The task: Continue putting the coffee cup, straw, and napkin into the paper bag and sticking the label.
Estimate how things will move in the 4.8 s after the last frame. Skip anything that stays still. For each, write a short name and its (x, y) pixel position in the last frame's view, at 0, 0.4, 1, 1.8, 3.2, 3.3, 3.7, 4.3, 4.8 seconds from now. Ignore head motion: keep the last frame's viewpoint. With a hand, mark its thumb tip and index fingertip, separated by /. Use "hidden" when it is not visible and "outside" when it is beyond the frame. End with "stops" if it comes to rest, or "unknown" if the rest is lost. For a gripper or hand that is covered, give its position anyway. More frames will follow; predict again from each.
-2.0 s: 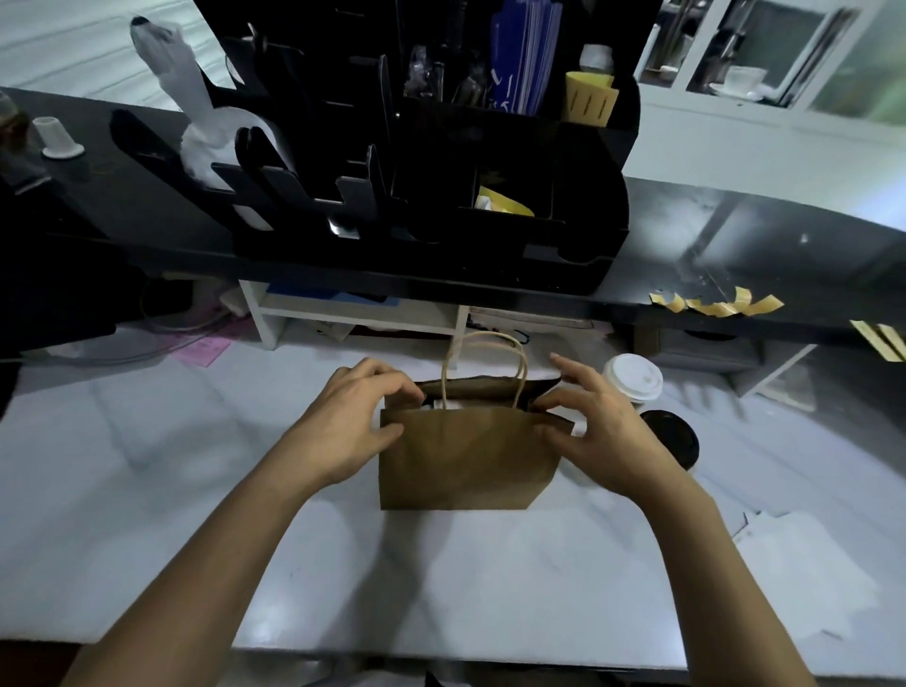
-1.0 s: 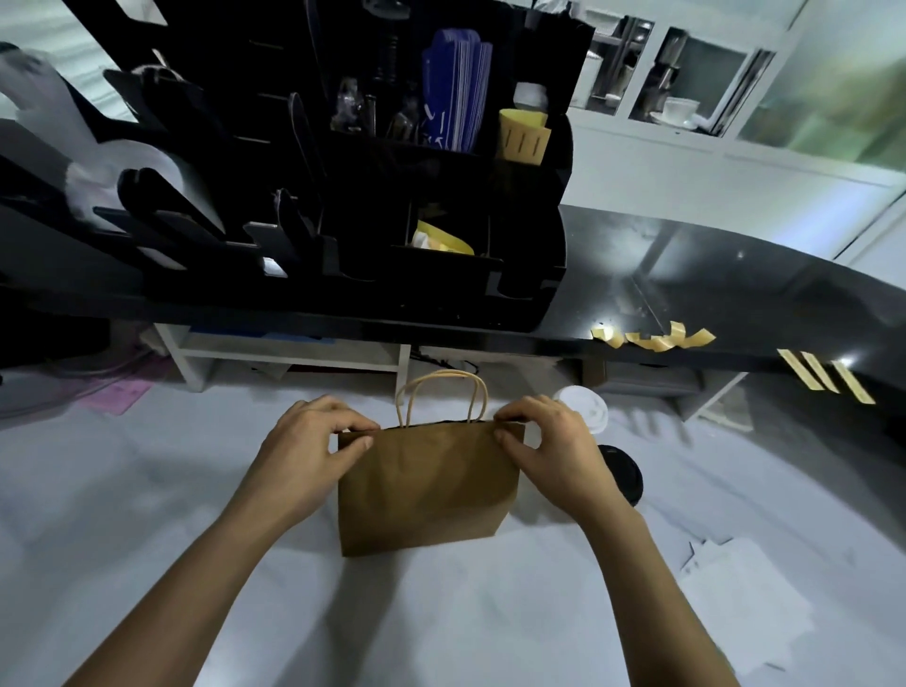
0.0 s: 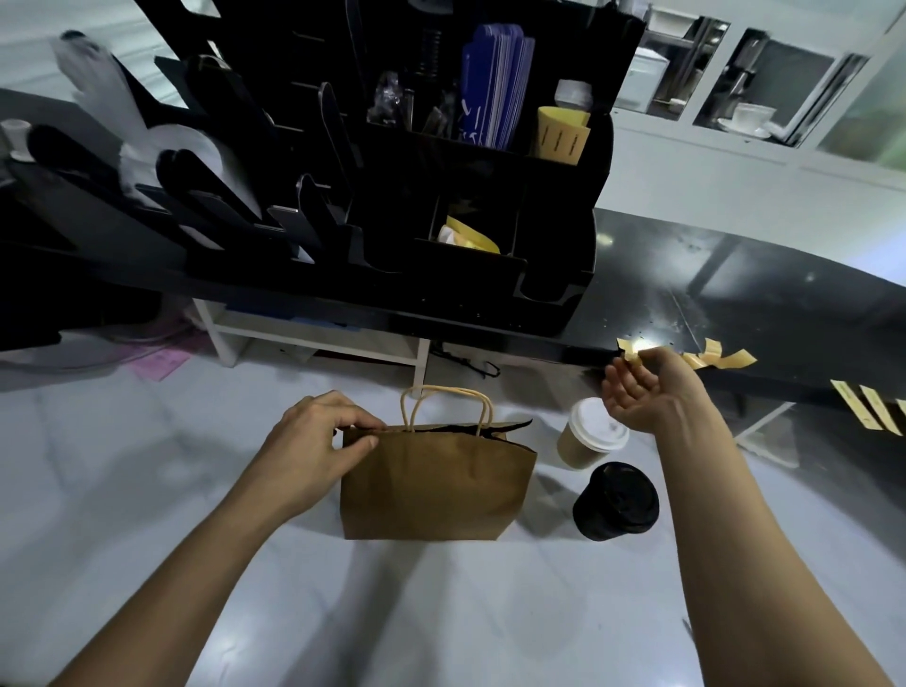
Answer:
brown paper bag: (435, 482) (434, 481) (429, 481) (409, 490) (415, 480) (415, 481) (407, 480) (415, 472) (391, 474)
yellow label sticker: (627, 348) (626, 351) (610, 349) (476, 460) (384, 457) (384, 458) (379, 455) (379, 454) (362, 442)
left hand: (373, 432)/(385, 422) (372, 433)/(385, 422) (369, 438)/(381, 427) (353, 448)/(372, 437) (355, 446)/(375, 427) (355, 446)/(375, 426) (356, 444)/(375, 427) (369, 438)/(367, 442) (350, 424)/(352, 424)
right hand: (630, 356)/(616, 355) (621, 348)/(615, 357) (596, 357)/(599, 370) (473, 466)/(465, 462) (369, 449)/(372, 456) (370, 451)/(373, 456) (367, 445)/(384, 467) (377, 459)/(395, 475) (403, 447)/(414, 465)

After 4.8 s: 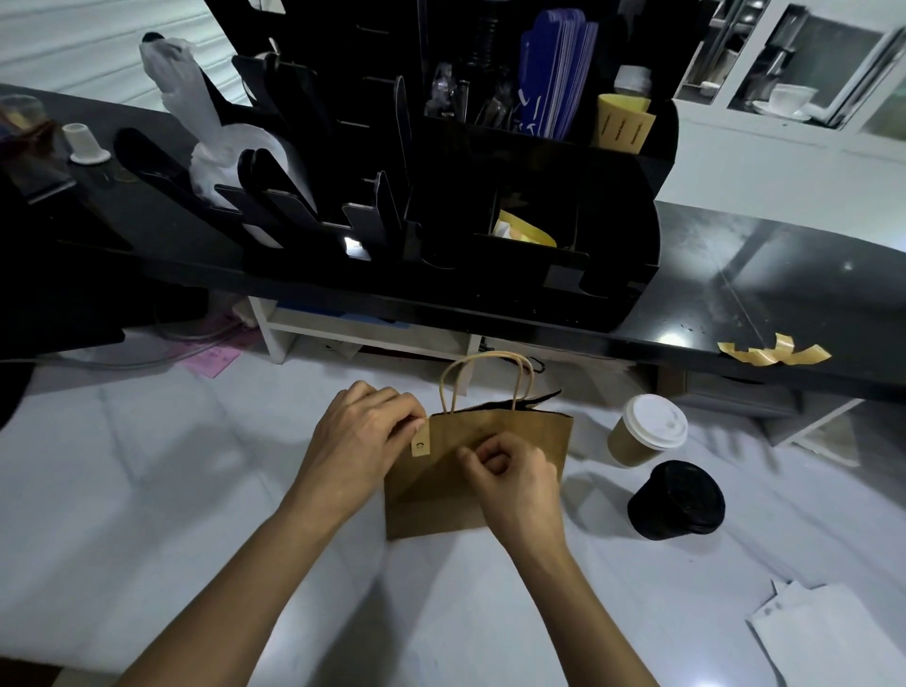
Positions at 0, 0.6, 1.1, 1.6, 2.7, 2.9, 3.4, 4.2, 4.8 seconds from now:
brown paper bag: (460, 472) (474, 466) (492, 463) (480, 464) (485, 453) (483, 453) (483, 455) (485, 461) (484, 463)
yellow label sticker: (420, 439) (406, 424) (414, 432) stops
yellow label sticker: (735, 353) (735, 353) (735, 353) (735, 353) (733, 356) (733, 354) (733, 354) (605, 387) (546, 412)
left hand: (418, 422)/(419, 422) (427, 400)/(419, 394) (511, 437)/(506, 375) (531, 424)/(520, 338) (528, 414)/(526, 358) (528, 414)/(525, 374) (529, 417)/(523, 366) (534, 419)/(534, 373) (532, 421)/(538, 403)
right hand: (468, 444)/(480, 463) (541, 426)/(554, 384) (546, 418)/(553, 402) (555, 425)/(561, 415) (727, 369)/(721, 370) (729, 357)/(739, 372) (729, 356)/(726, 358) (603, 403)/(596, 405) (545, 420)/(543, 428)

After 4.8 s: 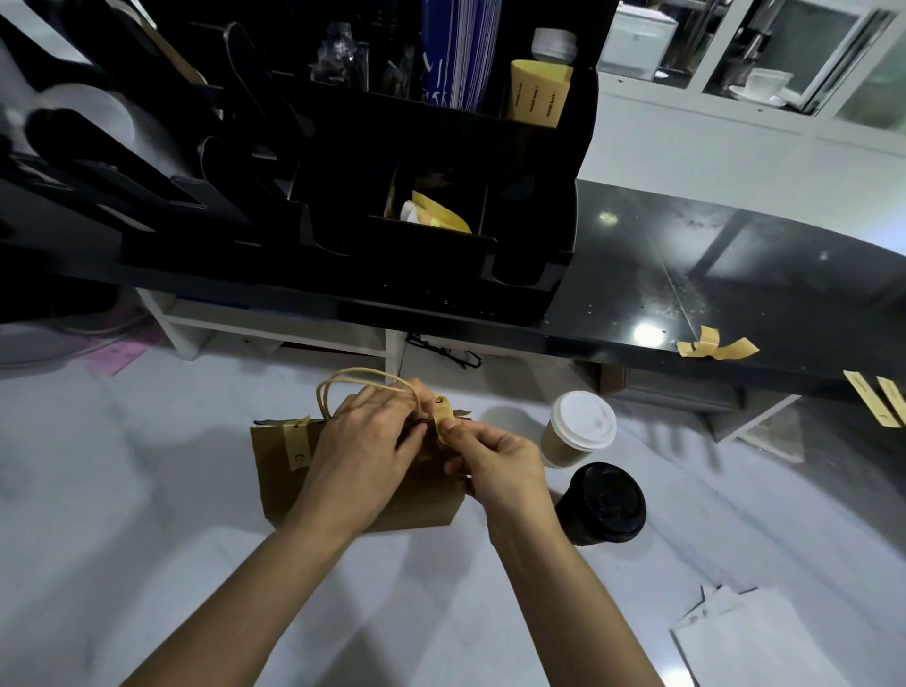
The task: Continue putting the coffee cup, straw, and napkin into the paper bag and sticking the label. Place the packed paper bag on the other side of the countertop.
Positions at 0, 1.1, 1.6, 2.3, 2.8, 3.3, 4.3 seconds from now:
brown paper bag: (364, 475) (363, 471) (364, 471) (365, 474) (375, 480) (368, 478) (414, 445)
yellow label sticker: (443, 415) (438, 431) stops
left hand: (425, 426)/(431, 406) (426, 413)/(445, 402) (441, 418)/(442, 416) (438, 425)/(436, 376) (327, 456)/(337, 426) (299, 506)/(248, 448) (353, 455)/(309, 374)
right hand: (440, 424)/(436, 433) (432, 423)/(438, 450) (438, 448)/(444, 445) (438, 448)/(438, 447) (433, 459)/(450, 439) (422, 491)/(463, 454) (480, 471)/(534, 420)

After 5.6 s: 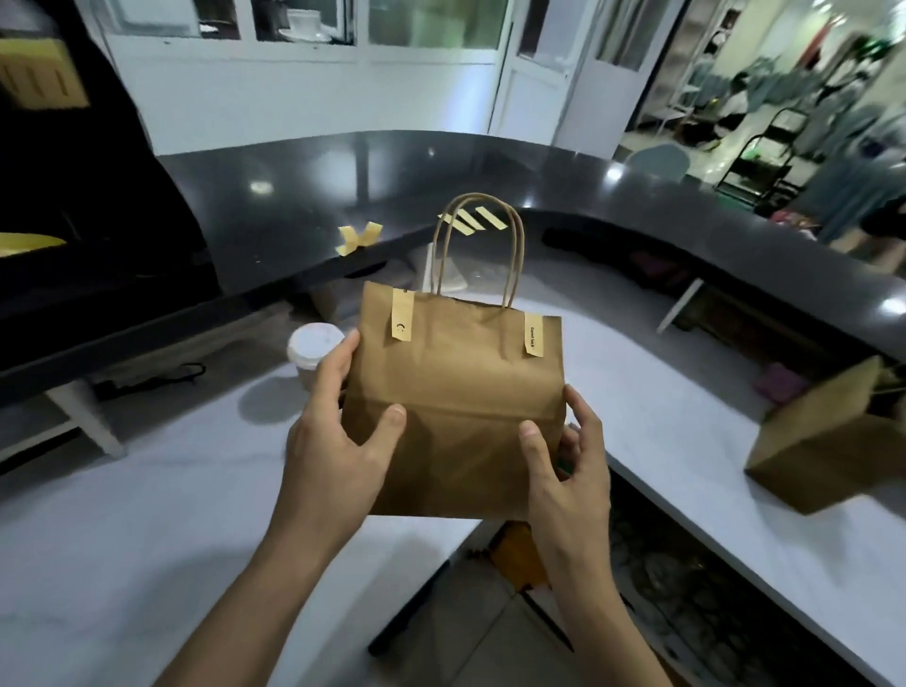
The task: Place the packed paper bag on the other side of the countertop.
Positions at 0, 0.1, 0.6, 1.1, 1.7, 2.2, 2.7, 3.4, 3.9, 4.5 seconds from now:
brown paper bag: (456, 404) (484, 409) (702, 474) outside outside outside outside outside outside outside
left hand: (406, 407)/(366, 331) (444, 411)/(408, 333) (782, 490)/(779, 407) outside outside outside outside outside outside outside
right hand: (539, 423)/(578, 384) (576, 429)/(614, 391) outside outside outside outside outside outside outside outside

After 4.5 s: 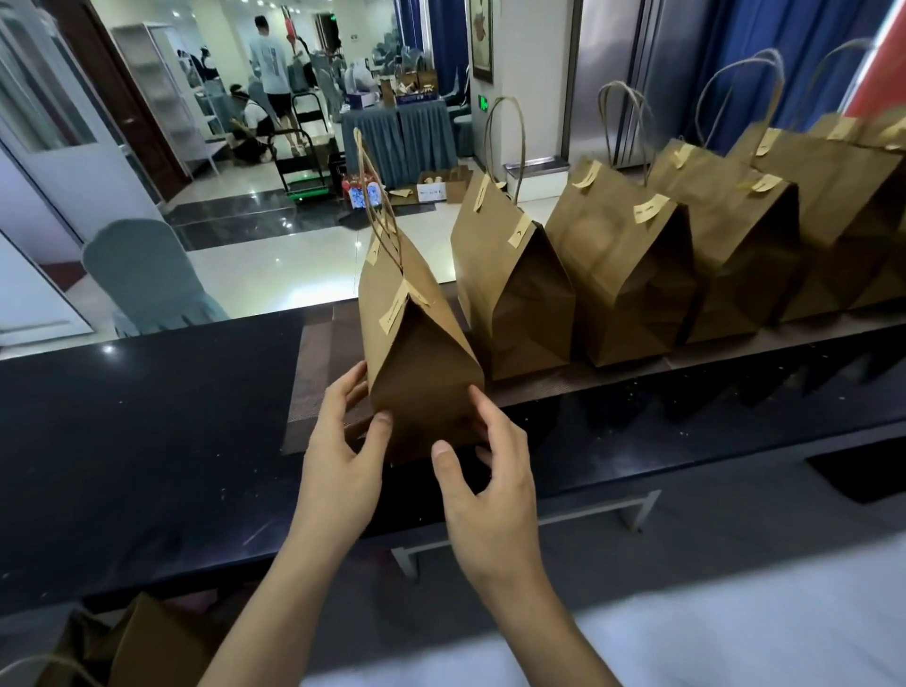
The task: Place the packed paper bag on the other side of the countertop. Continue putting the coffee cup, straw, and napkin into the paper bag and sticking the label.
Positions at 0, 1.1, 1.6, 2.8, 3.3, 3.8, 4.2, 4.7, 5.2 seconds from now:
brown paper bag: (418, 354) (432, 323) (432, 323) (432, 323) (432, 323) (432, 323) hidden hidden hidden
brown paper bag: (134, 649) (134, 649) (134, 649) outside outside outside outside outside outside
left hand: (389, 408)/(370, 359) (375, 381)/(363, 341) (265, 504)/(244, 449) outside outside outside outside outside unknown
right hand: (439, 443)/(470, 388) (433, 396)/(460, 342) (298, 470)/(314, 400) (126, 647)/(100, 638) outside outside/(123, 678) outside/(119, 668) outside unknown

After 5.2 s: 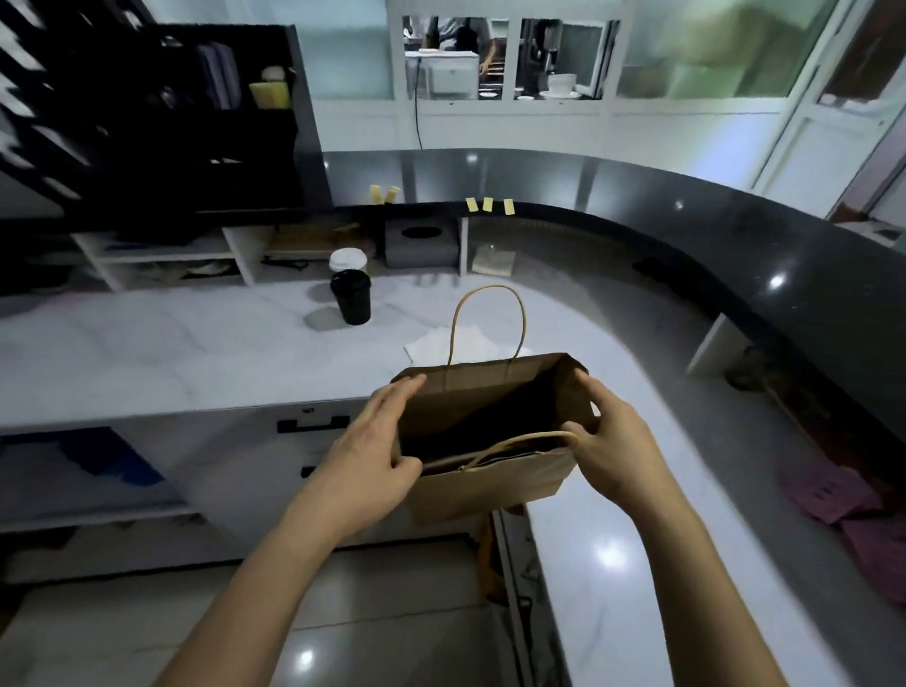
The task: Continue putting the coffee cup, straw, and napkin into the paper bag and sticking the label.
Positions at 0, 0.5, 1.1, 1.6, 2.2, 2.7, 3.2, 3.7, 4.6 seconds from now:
brown paper bag: (488, 436) (311, 400) (175, 373) (203, 327) (211, 293) (199, 269) (184, 259) stops
left hand: (413, 458)/(428, 373) (242, 424)/(239, 340) (116, 395)/(108, 321) (150, 349)/(148, 293) (166, 310)/(159, 263) (164, 281)/(163, 241) (158, 278)/(159, 237) stops
right hand: (569, 426)/(575, 366) (388, 382)/(398, 328) (270, 360)/(278, 310) (273, 319)/(276, 280) (266, 284)/(267, 254) (253, 267)/(262, 238) (245, 263)/(253, 244) (255, 245)/(247, 240) (323, 285)/(354, 268)

